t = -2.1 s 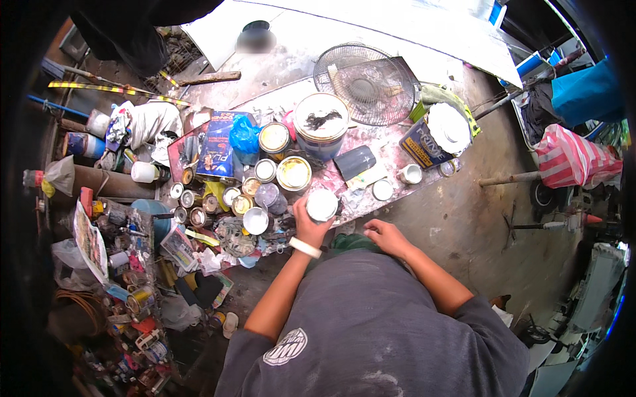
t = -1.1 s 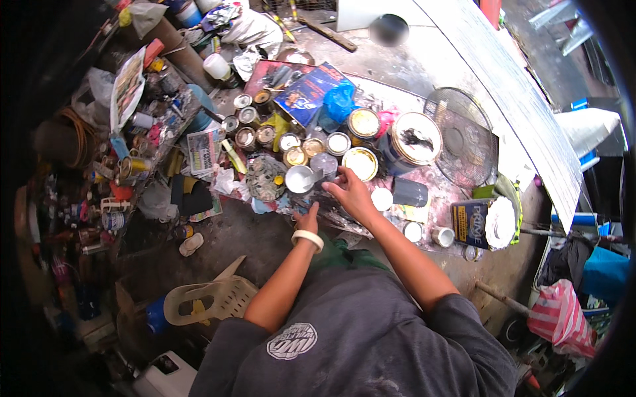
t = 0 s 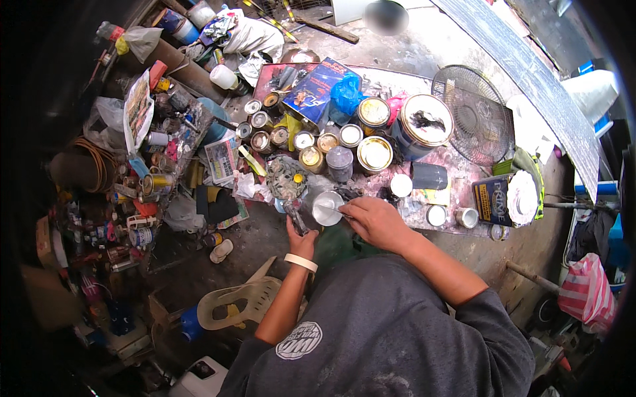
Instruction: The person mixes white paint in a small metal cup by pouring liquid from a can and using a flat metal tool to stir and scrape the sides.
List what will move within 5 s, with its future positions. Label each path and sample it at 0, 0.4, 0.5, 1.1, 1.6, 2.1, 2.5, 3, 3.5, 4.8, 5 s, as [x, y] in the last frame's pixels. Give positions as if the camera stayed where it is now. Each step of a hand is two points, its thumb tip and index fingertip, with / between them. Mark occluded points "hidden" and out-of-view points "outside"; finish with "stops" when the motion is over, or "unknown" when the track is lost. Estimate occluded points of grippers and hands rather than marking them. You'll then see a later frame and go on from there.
spray gun with metal cup: [322, 208] [331, 212] [332, 212] [321, 211] [310, 216] [309, 225] [307, 230] [307, 238] [326, 248] [493, 274] [502, 259]
flat metal stirring blade: [336, 209] [344, 221] [342, 222] [326, 226] [312, 241] [313, 253] [328, 253] [329, 257] [345, 271] [494, 286] [486, 278]
left hand: [315, 229]/[290, 212] [318, 233]/[293, 214] [316, 233]/[293, 212] [301, 216]/[293, 185] [292, 209]/[295, 174] [293, 210]/[295, 171] [292, 213]/[297, 174] [290, 217]/[297, 177] [298, 221]/[308, 182] [427, 251]/[431, 211] [434, 240]/[438, 201]
right hand: [351, 221]/[343, 208] [356, 233]/[352, 220] [356, 235]/[351, 222] [334, 243]/[335, 231] [315, 259]/[322, 248] [312, 266]/[320, 255] [327, 267]/[335, 259] [333, 272]/[339, 264] [347, 284]/[353, 277] [490, 296]/[497, 289] [482, 294]/[488, 287]

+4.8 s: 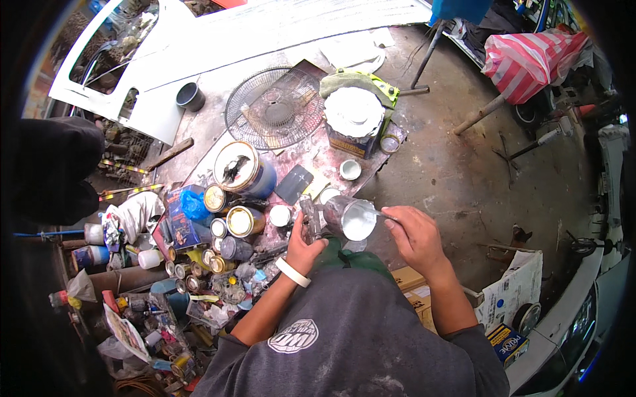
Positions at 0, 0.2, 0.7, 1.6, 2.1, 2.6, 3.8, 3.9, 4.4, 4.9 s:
spray gun with metal cup: [350, 217] [347, 206] [336, 189] [344, 157] [343, 162] [346, 169] [342, 170] [342, 170] [341, 172] [346, 181]
flat metal stirring blade: [379, 213] [365, 217] [354, 186] [377, 127] [387, 146] [400, 138] [409, 130] [409, 129] [415, 137] [424, 129]
left hand: [325, 241]/[303, 212] [321, 229]/[300, 200] [309, 213]/[289, 187] [326, 184]/[300, 170] [325, 185]/[305, 167] [326, 184]/[305, 168] [320, 183]/[300, 169] [320, 183]/[300, 169] [321, 183]/[300, 168] [329, 190]/[310, 170]
right hand: [389, 221]/[387, 211] [380, 229]/[378, 219] [368, 200]/[366, 187] [410, 126]/[403, 120] [421, 127]/[414, 130] [435, 120]/[429, 122] [444, 114]/[438, 116] [444, 114]/[438, 116] [445, 124]/[440, 124] [458, 121]/[453, 121]

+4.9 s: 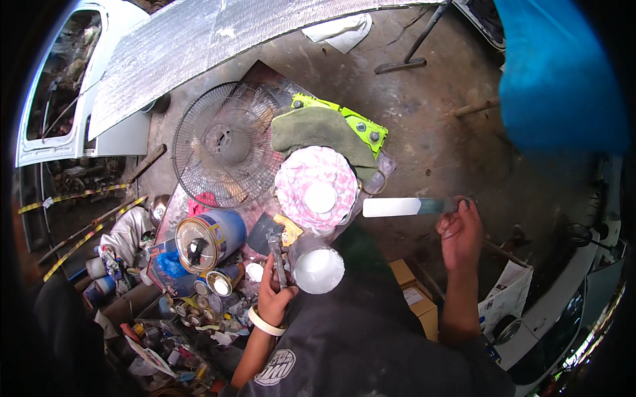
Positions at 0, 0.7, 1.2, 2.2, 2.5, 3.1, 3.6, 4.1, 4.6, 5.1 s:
spray gun with metal cup: [314, 267] [359, 297] [374, 277] [394, 258] [389, 257] [385, 293] [358, 382] [344, 391] [292, 384] [228, 346]
flat metal stirring blade: [415, 206] [381, 297] [377, 268] hidden hidden [395, 275] [361, 350] [339, 373] [291, 369] [225, 339]
left hand: [294, 289]/[274, 252] [330, 298]/[310, 262] [370, 295]/[337, 273] [403, 277]/[373, 265] [393, 279]/[370, 266] [388, 290]/[354, 287] [370, 338]/[343, 337] [358, 348]/[336, 346] [319, 348]/[300, 343] [259, 309]/[254, 306]
right hand: [464, 202]/[458, 199] [400, 295]/[398, 289] [396, 265]/[387, 263] [418, 251]/[408, 248] [418, 253]/[411, 247] [408, 269]/[396, 271] [374, 343]/[360, 353] [350, 368]/[340, 373] [298, 365]/[289, 368] [228, 340]/[224, 336]

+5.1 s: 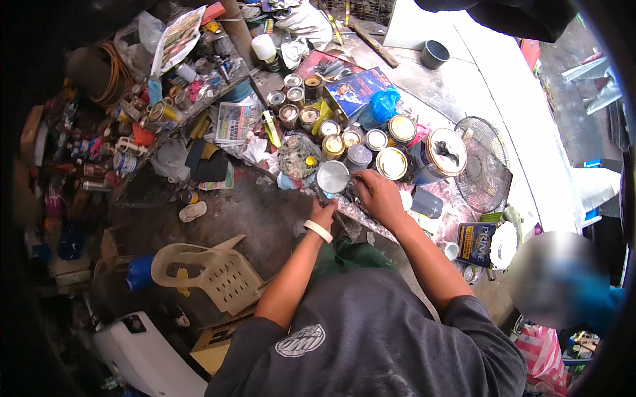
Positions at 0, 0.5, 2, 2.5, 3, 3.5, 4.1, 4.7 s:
small open can of white paint: [404, 200] [404, 200] [399, 213] [349, 213] [301, 175] [305, 159] [309, 164] [308, 158]
spray gun with metal cup: [331, 180] [327, 165] [329, 156] stops
flat metal stirring blade: [350, 177] [343, 164] [348, 154] [343, 155] [359, 184] [348, 179] [343, 181] [348, 181]
left hand: [336, 203]/[325, 193] [343, 195]/[330, 192] [407, 224]/[395, 199] [350, 229]/[348, 196] [302, 192]/[298, 159] [305, 175]/[303, 142] [306, 181]/[310, 150] [307, 175]/[303, 143]
right hand: [356, 183]/[356, 176] [349, 170]/[349, 165] [350, 158]/[350, 153] [353, 158]/[354, 154] [385, 194]/[385, 193] [378, 194]/[379, 191] [356, 184]/[356, 183] [373, 193]/[372, 192]

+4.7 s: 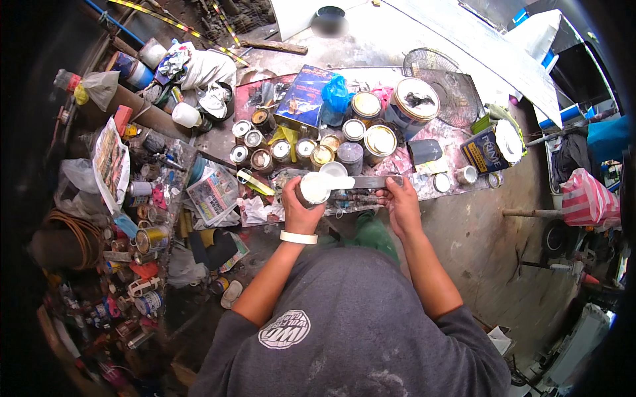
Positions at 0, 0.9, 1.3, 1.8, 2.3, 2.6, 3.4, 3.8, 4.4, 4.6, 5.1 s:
flat metal stirring blade: [362, 183] [356, 182] [356, 181] [367, 182] [370, 187] [360, 191] [365, 187] [373, 173] [357, 180] [359, 176] [369, 179]
left hand: [322, 202]/[298, 178] [319, 199]/[296, 177] [319, 200]/[296, 177] [321, 202]/[296, 178] [325, 197]/[303, 173] [328, 200]/[315, 177] [327, 204]/[306, 176] [326, 199]/[304, 174] [320, 200]/[296, 176] [319, 200]/[295, 176] [320, 196]/[300, 171]
right hand: [390, 178]/[388, 178] [370, 188]/[371, 181] [369, 186]/[370, 179] [395, 183]/[393, 182] [400, 187]/[398, 180] [380, 198]/[382, 188] [390, 184]/[388, 183] [403, 175]/[401, 173] [369, 185]/[370, 179] [376, 180]/[377, 175] [402, 179]/[400, 175]

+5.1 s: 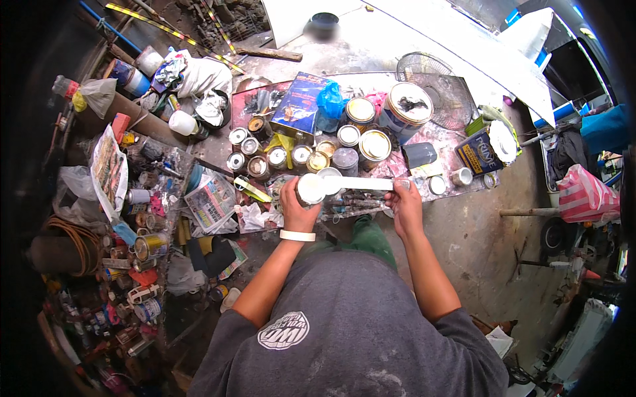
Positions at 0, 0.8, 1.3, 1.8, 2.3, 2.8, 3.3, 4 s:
small open can of white paint: [310, 190] [319, 192] [310, 187] [300, 190] [327, 213] [406, 174] [397, 165] [397, 166]
flat metal stirring blade: [364, 184] [358, 191] [362, 179] [348, 175] [341, 174] hidden hidden [334, 183]
left hand: [317, 202]/[296, 177] [322, 206]/[310, 176] [321, 202]/[297, 178] [315, 203]/[288, 182] [334, 230]/[315, 200] [405, 193]/[387, 172] [398, 182]/[372, 170] [349, 194]/[332, 210]
right hand: [397, 182]/[395, 179] [376, 186]/[374, 186] [394, 177]/[393, 176] [361, 173]/[364, 169] [348, 170]/[349, 171] [333, 186]/[333, 186] [331, 196]/[332, 191] [338, 181]/[336, 175]

